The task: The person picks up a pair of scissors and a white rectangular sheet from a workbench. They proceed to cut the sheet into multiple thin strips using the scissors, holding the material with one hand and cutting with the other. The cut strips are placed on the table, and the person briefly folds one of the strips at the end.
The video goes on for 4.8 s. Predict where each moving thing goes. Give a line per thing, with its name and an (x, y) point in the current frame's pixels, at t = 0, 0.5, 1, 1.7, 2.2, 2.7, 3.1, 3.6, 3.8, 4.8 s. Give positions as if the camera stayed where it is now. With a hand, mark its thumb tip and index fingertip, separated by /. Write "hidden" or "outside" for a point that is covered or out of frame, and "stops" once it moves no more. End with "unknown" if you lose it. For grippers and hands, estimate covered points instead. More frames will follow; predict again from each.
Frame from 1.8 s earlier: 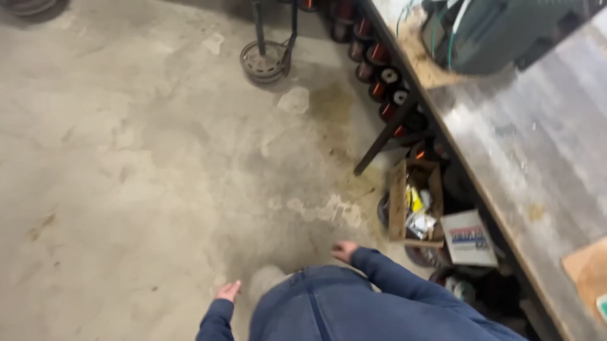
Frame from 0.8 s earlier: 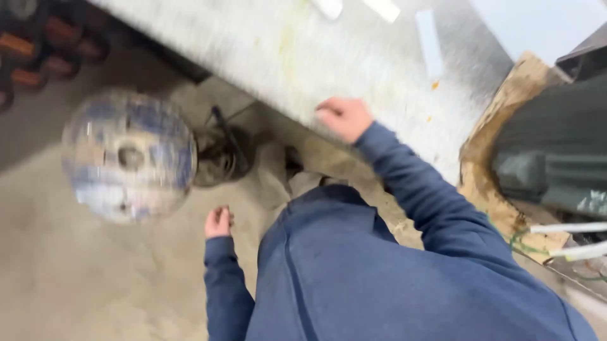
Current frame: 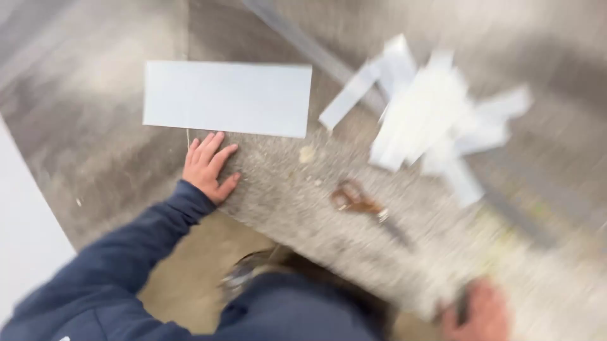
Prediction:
scissors with copper-colored handles: (374, 210) (374, 210) (374, 210) (332, 206) (336, 193) (314, 216) (313, 205) (293, 203) (288, 173) (339, 170)
white rectangular sheet: (228, 99) (228, 99) (228, 99) (228, 99) (228, 99) (228, 99) (228, 99) (228, 99) (228, 99) (241, 77)
left hand: (239, 176)/(233, 142) (235, 148)/(235, 128) (273, 146)/(280, 133) (329, 206)/(348, 200) (334, 189)/(345, 186) (310, 201)/(319, 194) (299, 190)/(309, 184) (293, 177)/(304, 169) (291, 146)/(301, 141) (280, 95)/(274, 37)
right hand: (451, 288)/(475, 271) (436, 274)/(461, 261) (430, 275)/(447, 265) (412, 273)/(420, 259) (409, 275)/(416, 264) (311, 230)/(306, 217) (315, 218)/(310, 208) (290, 229)/(291, 224) (282, 209)/(284, 204) (315, 206)/(319, 199)

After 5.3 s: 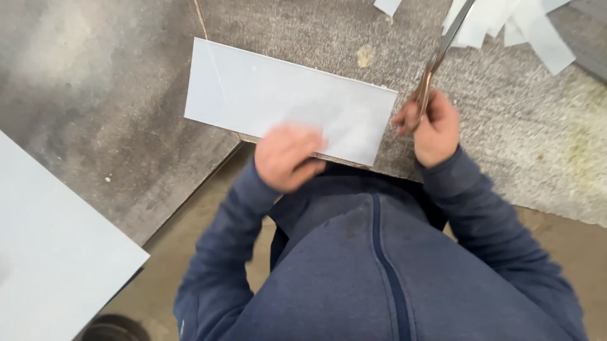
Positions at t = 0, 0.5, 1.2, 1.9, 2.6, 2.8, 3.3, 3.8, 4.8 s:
scissors with copper-colored handles: (432, 66) (295, 72) (431, 142) (472, 121) (362, 141) (361, 139) (357, 137) stops
white rectangular sheet: (288, 102) (274, 148) (232, 131) (233, 154) (217, 123) (221, 127) stops
left hand: (321, 165)/(320, 134) (299, 169)/(317, 176) (300, 144)/(311, 128) (348, 149)/(352, 133) (332, 122)/(341, 111) (331, 121)/(342, 112) (330, 123)/(345, 116) (333, 125)/(347, 117) (324, 120)/(343, 115)
right hand: (407, 108)/(407, 106) (303, 108)/(301, 104) (402, 185)/(397, 160) (394, 136)/(414, 124) (360, 190)/(354, 162) (359, 186)/(353, 161) (353, 183)/(355, 164) (351, 181)/(357, 165) (350, 177)/(355, 169)

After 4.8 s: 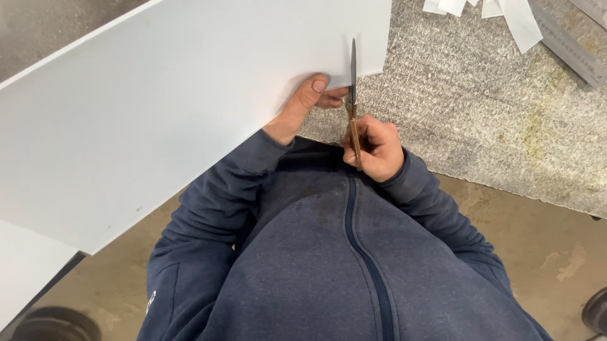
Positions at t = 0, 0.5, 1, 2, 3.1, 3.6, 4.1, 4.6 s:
scissors with copper-colored handles: (353, 104) (358, 99) (364, 99) (377, 89) (395, 87) (367, 115) (347, 122) (347, 120)
white rectangular sheet: (185, 95) (188, 96) (192, 102) (215, 112) (221, 146) (203, 83) (185, 91) (191, 96)
left hand: (319, 84)/(337, 78) (321, 94)/(336, 88) (332, 106)/(344, 107) (348, 125)/(357, 128) (352, 142)/(358, 128) (317, 109)/(321, 101) (327, 102)/(329, 92) (326, 106)/(333, 92)
right hand: (345, 152)/(350, 142) (347, 149)/(352, 143) (353, 146)/(355, 140) (364, 147)/(359, 128) (364, 135)/(370, 121) (371, 168)/(352, 127) (343, 175)/(343, 146) (345, 174)/(344, 144)

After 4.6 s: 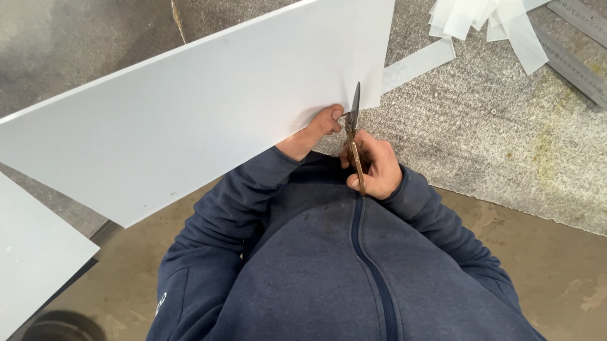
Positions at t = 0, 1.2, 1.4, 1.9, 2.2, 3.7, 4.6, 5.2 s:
scissors with copper-colored handles: (352, 133) (351, 129) (351, 131) (350, 128) (355, 128) (375, 118) (427, 105) (356, 140)
white rectangular sheet: (209, 109) (207, 114) (206, 111) (204, 106) (217, 111) (250, 133) (267, 140) (220, 102)
left hand: (333, 121)/(340, 108) (333, 110)/(339, 105) (332, 111)/(340, 107) (330, 114)/(339, 109) (338, 125)/(345, 124) (359, 153)/(362, 164) (352, 163)/(357, 144) (333, 113)/(335, 106)
right hand: (350, 183)/(349, 156) (347, 180)/(354, 163) (346, 179)/(353, 164) (344, 173)/(352, 163) (346, 172)/(352, 163) (361, 165)/(357, 150) (385, 148)/(386, 129) (355, 190)/(353, 160)

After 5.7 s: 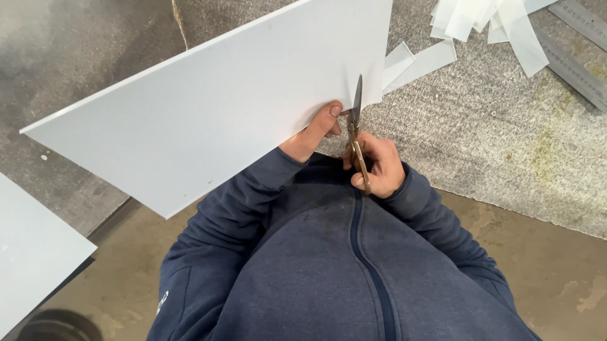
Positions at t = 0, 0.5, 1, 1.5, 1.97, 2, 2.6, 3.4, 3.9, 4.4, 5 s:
scissors with copper-colored handles: (354, 131) (354, 131) (353, 131) (353, 125) (358, 125) (358, 125) (358, 121) (369, 116) (372, 114) (406, 114) (371, 127)
white rectangular sheet: (223, 104) (228, 114) (224, 103) (211, 95) (233, 99) (231, 100) (241, 111) (259, 127) (257, 135) (273, 151) (230, 101)
left hand: (336, 111)/(342, 109) (334, 113)/(343, 109) (334, 107)/(344, 108) (330, 105)/(337, 104) (339, 118)/(346, 119) (339, 118)/(346, 120) (339, 132)/(348, 136) (352, 148)/(360, 157) (354, 152)/(358, 162) (360, 168)/(365, 146) (324, 114)/(328, 111)
right hand: (353, 180)/(349, 157) (350, 182)/(351, 160) (349, 180)/(353, 163) (346, 170)/(351, 162) (350, 167)/(354, 162) (350, 166)/(354, 161) (351, 166)/(351, 156) (356, 166)/(358, 155) (359, 161)/(360, 153) (373, 158)/(373, 141) (363, 181)/(357, 145)

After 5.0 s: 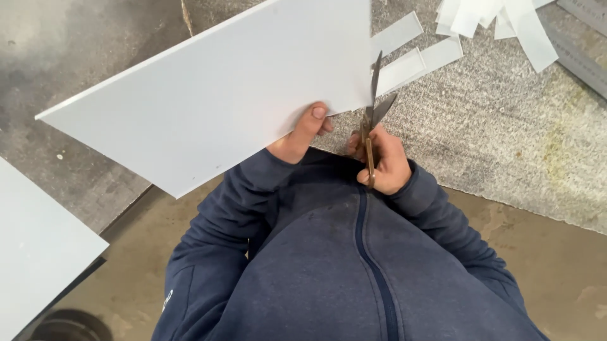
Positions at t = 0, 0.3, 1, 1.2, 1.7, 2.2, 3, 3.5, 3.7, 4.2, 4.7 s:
scissors with copper-colored handles: (369, 121) (359, 131) (358, 129) (359, 129) (356, 130) (354, 127) (357, 121) (358, 119) (359, 118) (379, 110) (377, 111)
white rectangular sheet: (228, 97) (244, 92) (247, 93) (250, 99) (248, 102) (241, 93) (246, 87) (245, 88) (255, 93) (277, 118) (278, 121)
left hand: (320, 108)/(325, 106) (341, 109)/(345, 103) (341, 110)/(345, 104) (341, 110)/(346, 104) (335, 112)/(346, 104) (333, 104)/(343, 103) (334, 112)/(342, 109) (339, 119)/(346, 120) (340, 125)/(347, 128) (358, 144)/(362, 149) (358, 147)/(363, 157)
right hand: (360, 176)/(356, 140) (355, 178)/(351, 144) (355, 178)/(350, 147) (354, 178)/(350, 148) (351, 178)/(355, 155) (349, 177)/(354, 157) (347, 166)/(353, 157) (348, 166)/(353, 154) (349, 163)/(351, 151) (364, 166)/(353, 144) (362, 164)/(356, 145)

